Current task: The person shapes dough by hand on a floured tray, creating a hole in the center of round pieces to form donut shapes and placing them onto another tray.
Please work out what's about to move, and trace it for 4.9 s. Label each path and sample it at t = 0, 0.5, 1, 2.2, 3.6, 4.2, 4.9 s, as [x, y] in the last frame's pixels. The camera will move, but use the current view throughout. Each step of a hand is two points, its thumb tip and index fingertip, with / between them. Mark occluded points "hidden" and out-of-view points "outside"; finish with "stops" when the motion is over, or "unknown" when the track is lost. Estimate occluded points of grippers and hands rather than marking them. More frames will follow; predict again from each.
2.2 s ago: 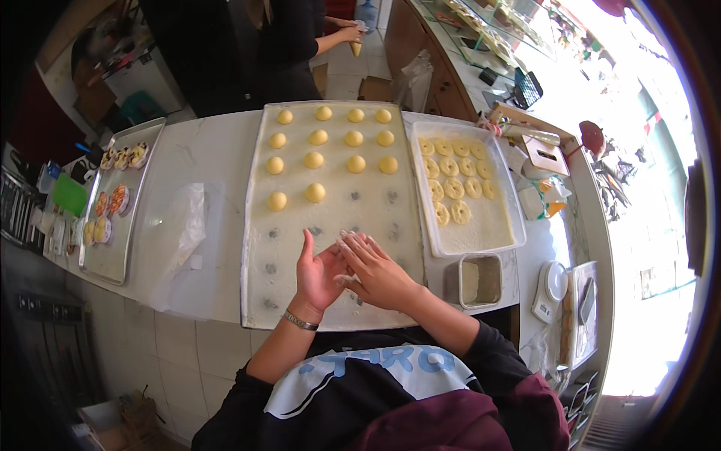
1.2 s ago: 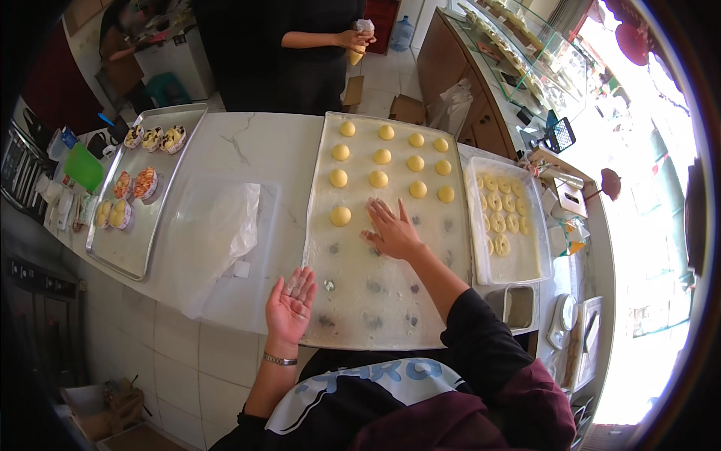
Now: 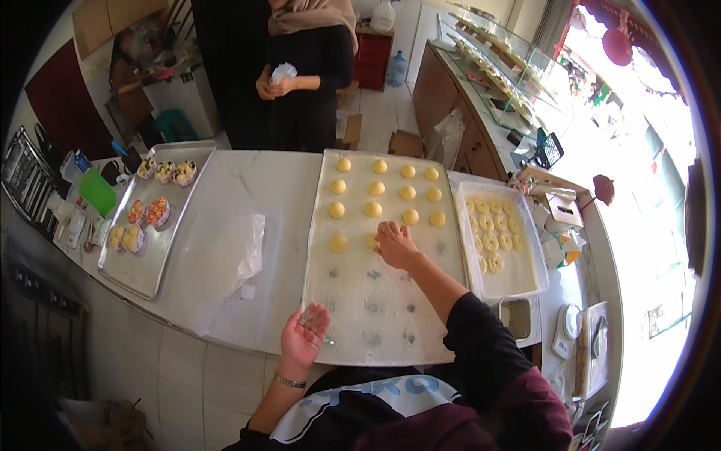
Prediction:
pale yellow dough piece: [374, 241] [384, 297] [413, 295] [396, 309] [403, 315] [394, 321] [390, 321]
left hand: [298, 312]/[313, 306] [374, 299]/[381, 299] [408, 295]/[409, 291] [388, 306]/[386, 296] [395, 307]/[396, 303] [387, 312]/[387, 308] [386, 314]/[384, 307]
right hand: [376, 250]/[378, 239] [388, 311]/[387, 294] [420, 309]/[419, 288] [404, 307]/[396, 295] [412, 313]/[404, 302] [403, 319]/[393, 306] [396, 318]/[387, 300]

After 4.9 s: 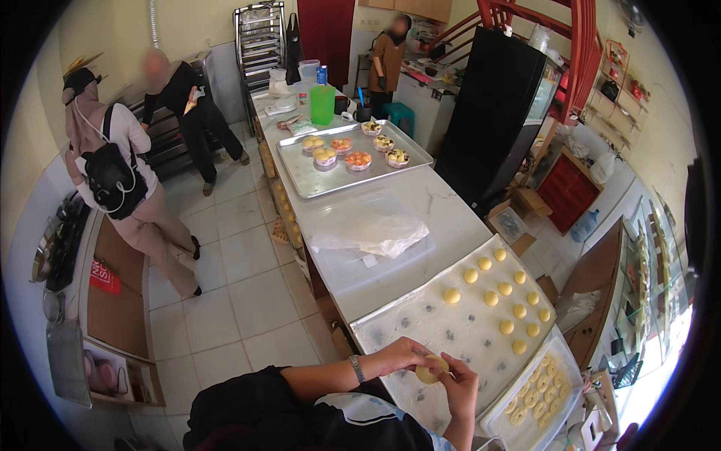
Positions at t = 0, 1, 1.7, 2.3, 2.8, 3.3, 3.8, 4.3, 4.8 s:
pale yellow dough piece: [430, 369] [446, 351] [449, 352] [454, 372] [489, 401] [528, 428] stops
left hand: [435, 361]/[435, 359] [438, 335]/[440, 341] [448, 349]/[448, 350] [456, 368]/[454, 369] [488, 389]/[485, 391] [462, 354]/[464, 355] [454, 349]/[456, 351] [456, 350]/[457, 352] [450, 348]/[452, 350]
right hand: [435, 372]/[443, 356] [456, 357]/[456, 344] [450, 361]/[456, 349] [452, 379]/[460, 363] [481, 405]/[486, 392] [524, 428]/[525, 423] [525, 431]/[531, 423] [522, 435]/[525, 426] [521, 435]/[525, 427]

